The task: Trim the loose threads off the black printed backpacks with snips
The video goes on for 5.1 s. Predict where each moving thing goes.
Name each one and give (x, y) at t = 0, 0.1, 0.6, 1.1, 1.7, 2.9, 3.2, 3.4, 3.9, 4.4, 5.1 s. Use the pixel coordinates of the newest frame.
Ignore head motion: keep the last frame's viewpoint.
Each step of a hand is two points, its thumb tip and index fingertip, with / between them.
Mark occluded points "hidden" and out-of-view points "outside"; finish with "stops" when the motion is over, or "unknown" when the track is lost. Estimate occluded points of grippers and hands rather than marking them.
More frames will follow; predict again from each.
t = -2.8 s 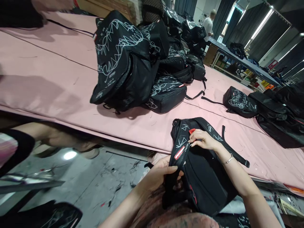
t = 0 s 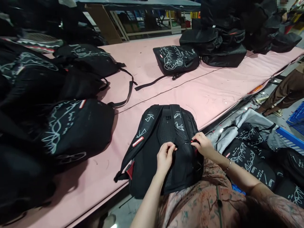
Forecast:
red thread snips: (192, 141) (194, 139) (193, 141) (200, 139) (202, 140) (198, 142) (197, 142) (197, 142) (200, 139) (202, 138) (199, 139)
left hand: (174, 146)/(175, 147) (177, 146)/(177, 143) (185, 143)/(184, 145) (182, 140)/(180, 141) (192, 145)/(187, 145) (192, 145)/(188, 143) (189, 142)/(188, 141) (189, 142)/(189, 142) (187, 140)/(186, 140) (187, 140)/(187, 141) (193, 139)/(192, 140)
right hand: (193, 143)/(193, 140) (194, 142)/(193, 139) (193, 143)/(193, 139) (199, 141)/(198, 137) (200, 143)/(200, 139) (195, 143)/(195, 140) (193, 145)/(195, 144) (192, 146)/(194, 144) (197, 141)/(196, 140) (199, 140)/(198, 138) (200, 140)/(201, 138)

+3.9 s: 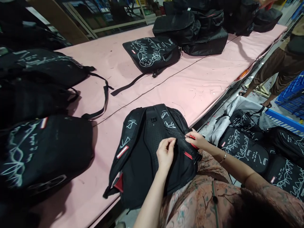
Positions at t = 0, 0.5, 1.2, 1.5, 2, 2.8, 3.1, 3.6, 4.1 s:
red thread snips: (190, 137) (191, 135) (189, 137) (192, 136) (201, 155) (178, 157) (179, 155) (180, 154) (185, 154)
left hand: (174, 141)/(174, 141) (175, 140)/(176, 142) (181, 138)/(181, 140) (179, 140)/(179, 142) (180, 163)/(175, 152) (166, 163)/(166, 162) (167, 162)/(167, 162) (167, 161)/(168, 162) (152, 160)/(162, 161)
right hand: (186, 139)/(185, 139) (188, 138)/(187, 136) (189, 138)/(190, 136) (191, 136)/(191, 136) (194, 165)/(190, 154) (179, 164)/(179, 155) (182, 156)/(180, 150) (180, 155)/(180, 151) (182, 164)/(178, 150)

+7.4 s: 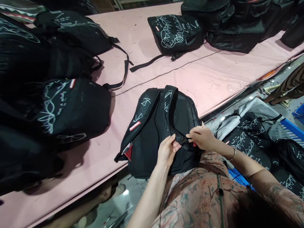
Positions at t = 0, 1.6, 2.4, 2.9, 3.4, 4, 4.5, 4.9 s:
red thread snips: (193, 141) (195, 132) (191, 142) (192, 145) (198, 142) (196, 141) (197, 142) (199, 138)
left hand: (177, 135)/(172, 139) (175, 136)/(172, 138) (184, 142)/(183, 142) (185, 141)/(183, 144) (188, 143)/(187, 144) (188, 145)/(188, 143) (189, 146)/(189, 144) (186, 139)/(181, 145)
right hand: (190, 140)/(188, 137) (192, 138)/(190, 132) (188, 144)/(189, 144) (192, 146)/(191, 145) (192, 146)/(194, 139) (199, 145)/(197, 139) (195, 144)/(194, 142) (200, 142)/(200, 136)

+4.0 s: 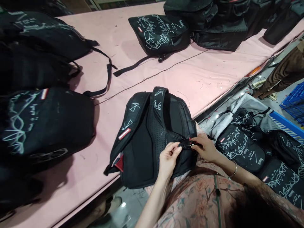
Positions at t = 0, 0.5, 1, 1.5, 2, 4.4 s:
black printed backpack: (155, 139) (155, 139) (155, 138) (155, 138) (156, 137) (133, 152)
red thread snips: (190, 142) (191, 144) (192, 140) (201, 134) (200, 131) (176, 141)
left hand: (181, 148)/(181, 146) (183, 149)/(182, 146) (179, 142)/(174, 148) (178, 142)/(172, 149) (179, 142)/(173, 149) (135, 164)/(143, 153)
right hand: (192, 146)/(190, 141) (189, 146)/(188, 144) (194, 144)/(193, 138) (191, 146)/(189, 142) (190, 144)/(187, 141) (166, 145)/(175, 145)

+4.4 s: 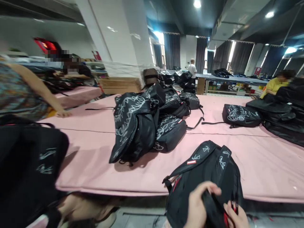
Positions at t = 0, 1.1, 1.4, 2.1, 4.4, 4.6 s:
black printed backpack: (205, 184) (213, 186) (214, 185) (215, 187) hidden (214, 203)
red thread snips: (234, 208) (226, 196) (228, 198) (230, 194) hidden hidden
left hand: (214, 195)/(219, 191) (220, 203)/(219, 210) (221, 203)/(220, 211) (225, 212)/(224, 212) unknown
right hand: (226, 201)/(228, 211) (224, 200)/(221, 196) (226, 201)/(223, 198) (223, 192)/(227, 198) unknown

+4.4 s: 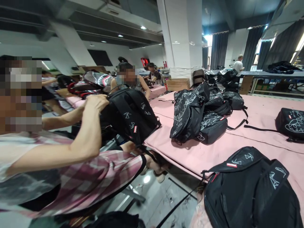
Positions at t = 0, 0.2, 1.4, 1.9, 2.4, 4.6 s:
black printed backpack: hidden (253, 207) (259, 199) (259, 202) (257, 203) (232, 172)

